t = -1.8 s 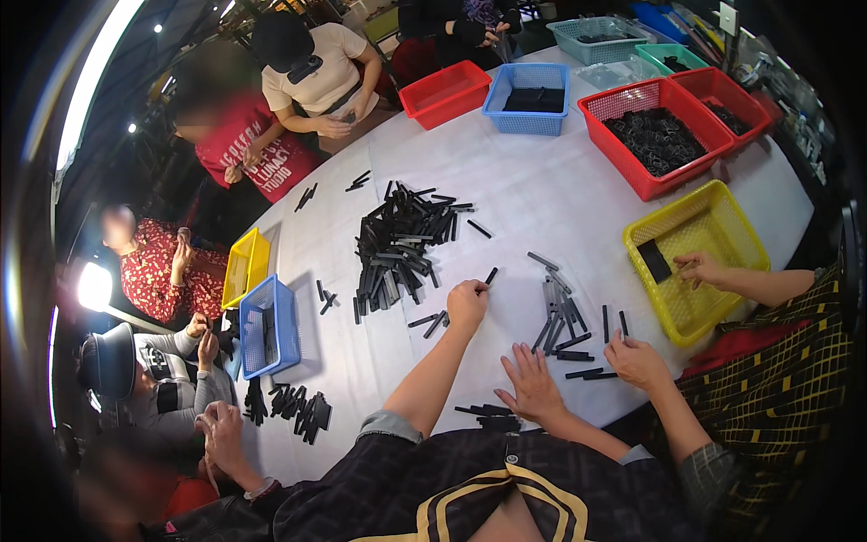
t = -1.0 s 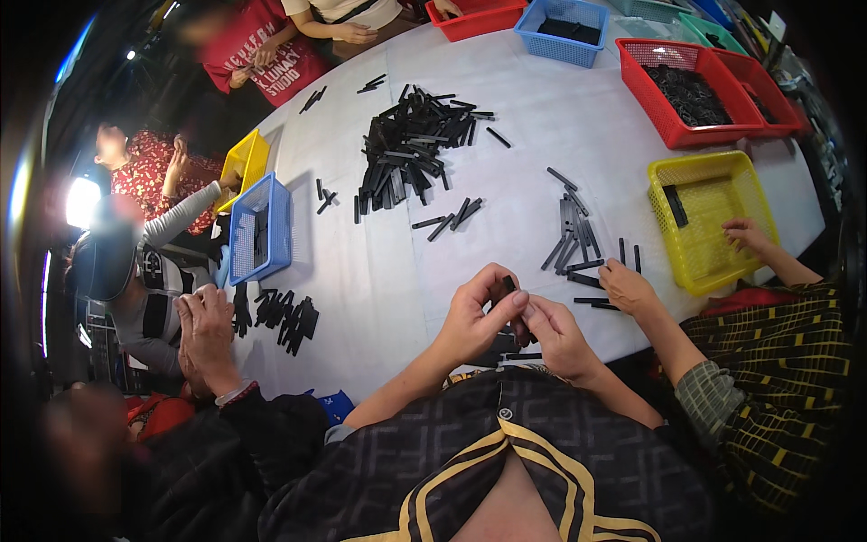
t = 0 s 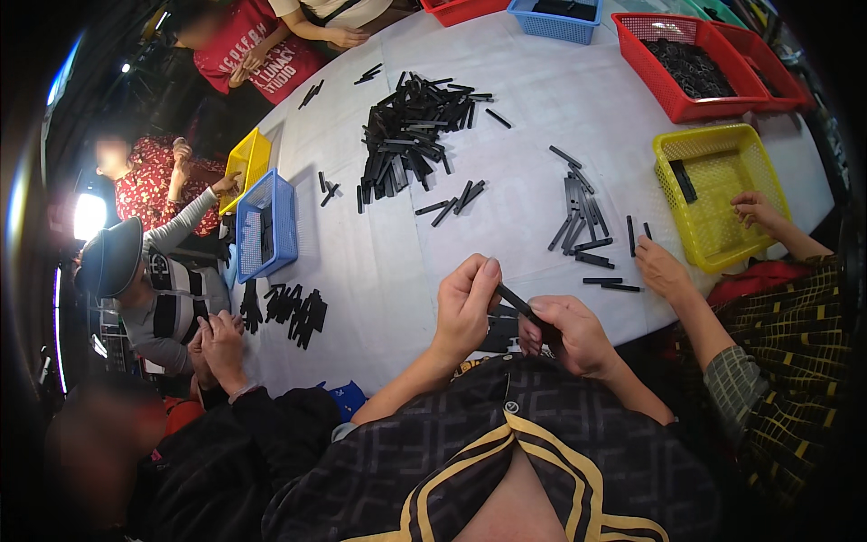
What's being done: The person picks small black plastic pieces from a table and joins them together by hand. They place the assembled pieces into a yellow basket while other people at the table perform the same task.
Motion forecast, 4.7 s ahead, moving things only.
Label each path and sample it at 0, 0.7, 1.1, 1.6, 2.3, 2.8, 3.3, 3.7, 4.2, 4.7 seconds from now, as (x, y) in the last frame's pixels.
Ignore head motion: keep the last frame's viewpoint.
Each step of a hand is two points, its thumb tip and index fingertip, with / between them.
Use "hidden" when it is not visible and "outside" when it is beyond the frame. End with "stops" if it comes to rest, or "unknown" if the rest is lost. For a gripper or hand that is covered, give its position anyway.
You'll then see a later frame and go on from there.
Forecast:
black plastic strip: (519, 304) (513, 291) (514, 285) (510, 286) (513, 286) (516, 290) (525, 294) (525, 290) (524, 288) (627, 239)
left hand: (492, 264)/(497, 288) (508, 270)/(506, 276) (497, 274)/(488, 269) (501, 272)/(498, 258) (493, 266)/(505, 254) (505, 273)/(507, 256) (495, 266)/(511, 259) (487, 265)/(503, 257) (495, 271)/(504, 260) (457, 227)/(445, 225)
right hand: (534, 302)/(537, 335) (530, 300)/(529, 328) (537, 299)/(537, 321) (528, 305)/(524, 324) (528, 304)/(523, 323) (528, 307)/(524, 314) (531, 308)/(534, 308) (536, 310)/(540, 306) (535, 304)/(540, 304) (623, 246)/(616, 247)

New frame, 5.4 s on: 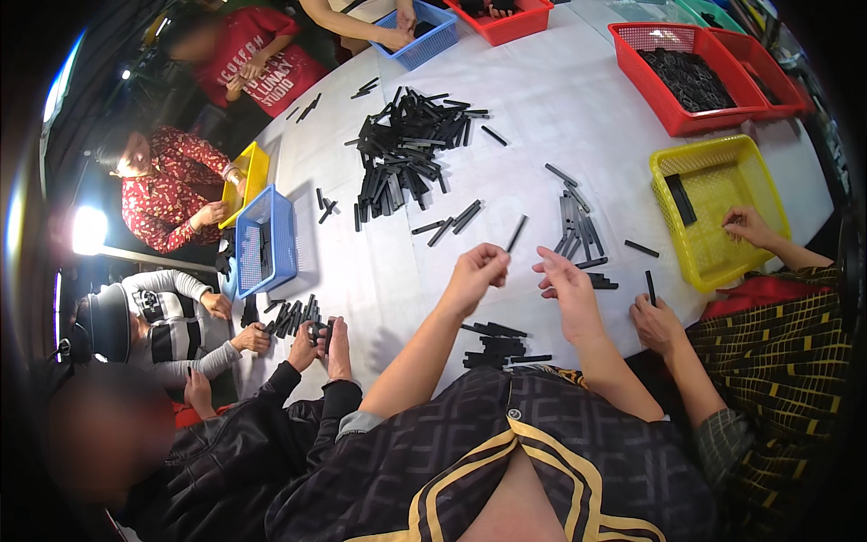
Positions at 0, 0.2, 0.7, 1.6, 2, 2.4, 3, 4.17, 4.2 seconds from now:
black plastic strip: (516, 234) (550, 270) (524, 292) (513, 284) (516, 289) (518, 276) stops
left hand: (505, 256)/(505, 259) (534, 293)/(530, 289) (513, 277)/(511, 280) (511, 275)/(512, 295) (500, 262)/(504, 292) (501, 250)/(506, 274) (513, 257)/(517, 279) (525, 272)/(534, 280) (522, 272)/(531, 282)
right hand: (550, 261)/(540, 258) (543, 264)/(536, 271) (520, 309)/(525, 320) (521, 307)/(522, 319) (523, 307)/(526, 322) (549, 291)/(534, 316) (534, 306)/(533, 314) (538, 303)/(535, 307) (538, 304)/(535, 307)

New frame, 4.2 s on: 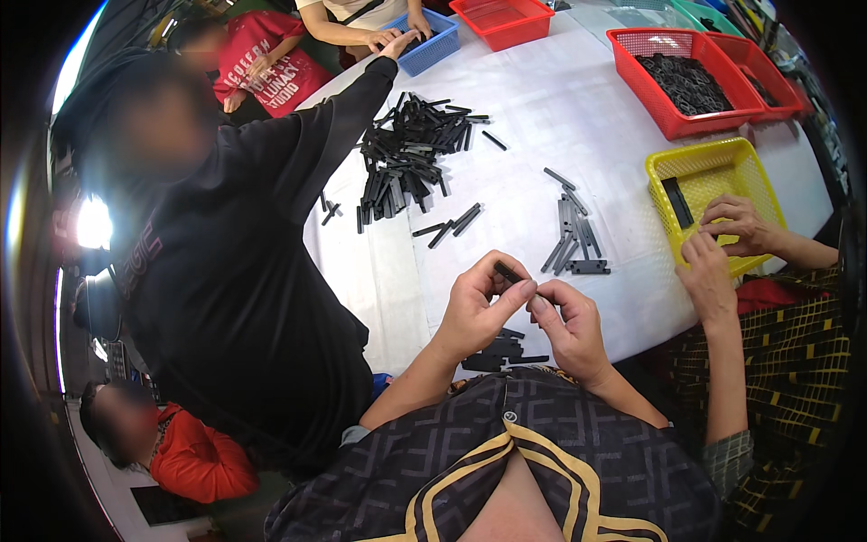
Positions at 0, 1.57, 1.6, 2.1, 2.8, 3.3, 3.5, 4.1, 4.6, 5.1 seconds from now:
black plastic strip: (512, 276) (639, 269) stops
black plastic strip: hidden (484, 220) (493, 221) (535, 266) (511, 280) (504, 276) (500, 264) (509, 283) stops
left hand: (518, 271)/(527, 281) (479, 241)/(474, 242) (487, 243)/(483, 245) (520, 275)/(514, 269) (506, 263)/(508, 274) (493, 249)/(494, 273) (509, 266)/(500, 284) (499, 256)/(502, 283) stops
right hand: (534, 304)/(531, 307) (601, 265)/(606, 255) (590, 266)/(593, 256) (541, 265)/(529, 284) (524, 287)/(523, 306) (522, 295)/(525, 301) (522, 295)/(525, 302) (521, 288)/(523, 310) (514, 291)/(517, 312) (510, 292)/(513, 311)

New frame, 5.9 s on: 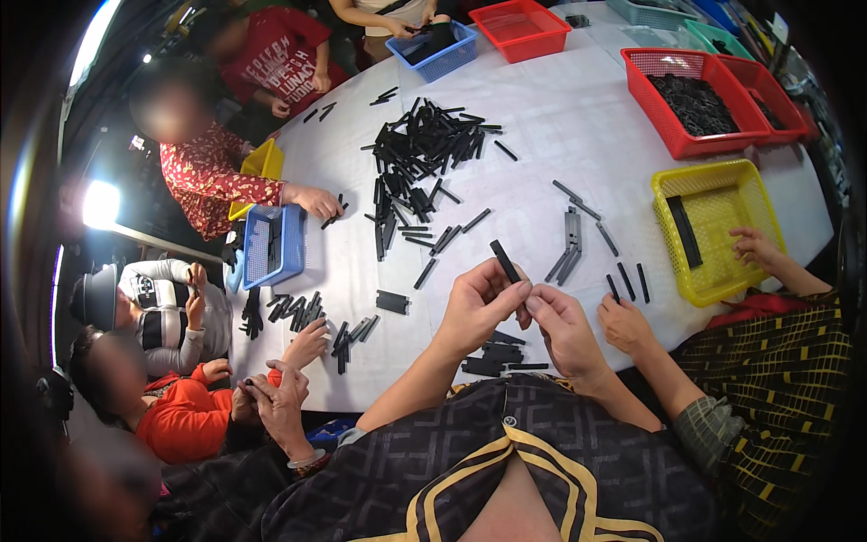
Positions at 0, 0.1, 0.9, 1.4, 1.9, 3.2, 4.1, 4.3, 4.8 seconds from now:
black plastic strip: (505, 264) (500, 267) (504, 289) (509, 283) (512, 288) (599, 265) stops
black plastic strip: (477, 221) (477, 221) (477, 221) (477, 221) (477, 221) (498, 227) (532, 279) (532, 276) (523, 260)
left hand: (518, 276)/(519, 280) (516, 275)/(515, 281) (490, 264)/(495, 261) (495, 252)/(509, 256) (483, 255)/(502, 258) (493, 246)/(488, 248) (536, 264)/(525, 288) (537, 266)/(522, 292) (537, 266)/(527, 281)
right hand: (529, 301)/(520, 316) (528, 303)/(521, 316) (526, 306)/(515, 320) (530, 306)/(526, 314) (532, 297)/(515, 321) (554, 279)/(542, 279) (525, 304)/(541, 315) (528, 304)/(540, 314) (541, 297)/(539, 320)

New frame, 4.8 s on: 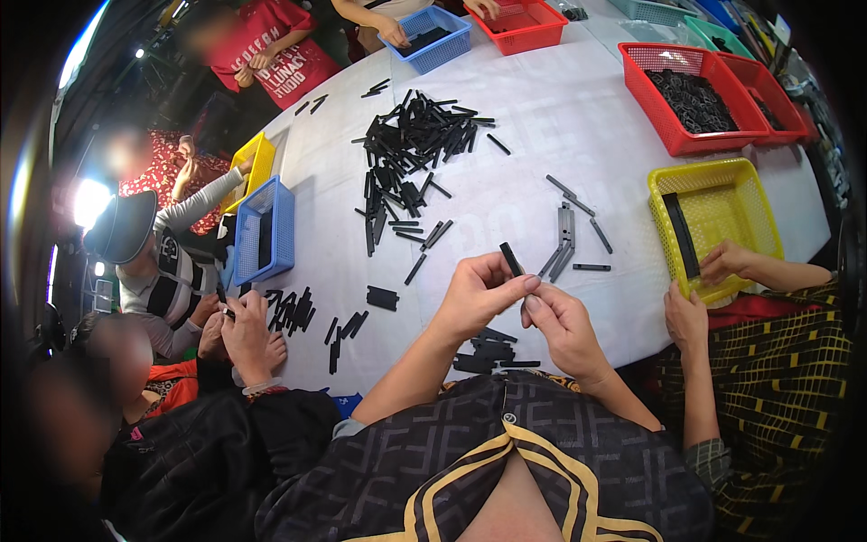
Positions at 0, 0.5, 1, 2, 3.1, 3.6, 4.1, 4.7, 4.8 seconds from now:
black plastic strip: (513, 264) (518, 293) (511, 294) (515, 293) (491, 266) (515, 297) (517, 293) (506, 283) (507, 280)
left hand: (528, 270)/(518, 284) (506, 255)/(503, 278) (495, 258)/(506, 276) (502, 266)/(511, 277) (491, 264)/(489, 266) (501, 257)/(505, 285) (495, 250)/(507, 286) (500, 265)/(514, 280) (509, 276)/(519, 283)
right hand: (531, 301)/(530, 323) (534, 299)/(528, 328) (531, 302)/(527, 326) (535, 305)/(532, 327) (502, 297)/(496, 292) (525, 293)/(518, 313) (529, 289)/(526, 316) (516, 301)/(519, 324) (509, 305)/(518, 324)

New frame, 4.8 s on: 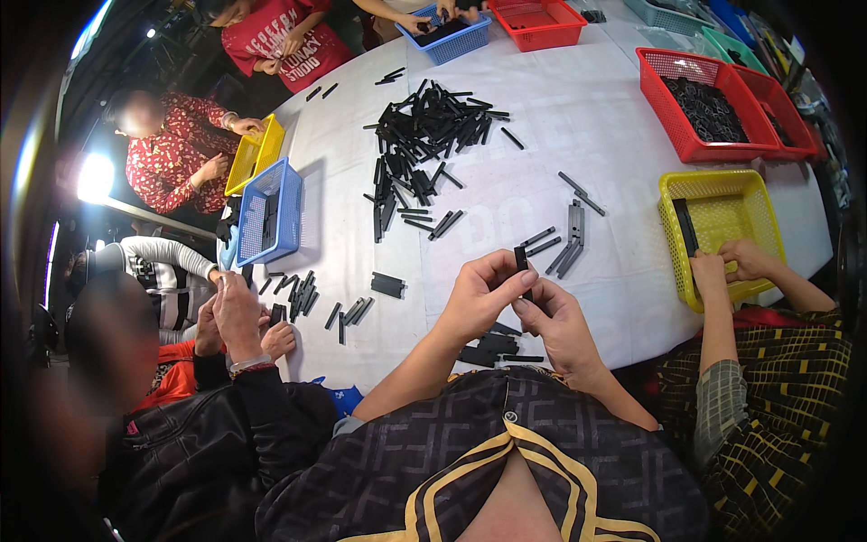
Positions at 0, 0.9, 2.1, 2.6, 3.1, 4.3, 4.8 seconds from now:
black plastic strip: (523, 267) (518, 275) (562, 290) (601, 260) stops
black plastic strip: (447, 225) (447, 225) (447, 225) (451, 222) (475, 230) (528, 279) (517, 259)
left hand: (523, 265)/(531, 273) (510, 244)/(519, 273) (476, 258)/(470, 256) (448, 241)/(437, 238) (469, 248)/(464, 249) (526, 250)/(514, 269) (519, 243)/(507, 266)
right hand: (521, 295)/(528, 315) (523, 309)/(521, 322) (573, 303)/(570, 323) (591, 281)/(604, 273) (537, 289)/(528, 287) (534, 275)/(528, 305) (530, 276)/(525, 308)

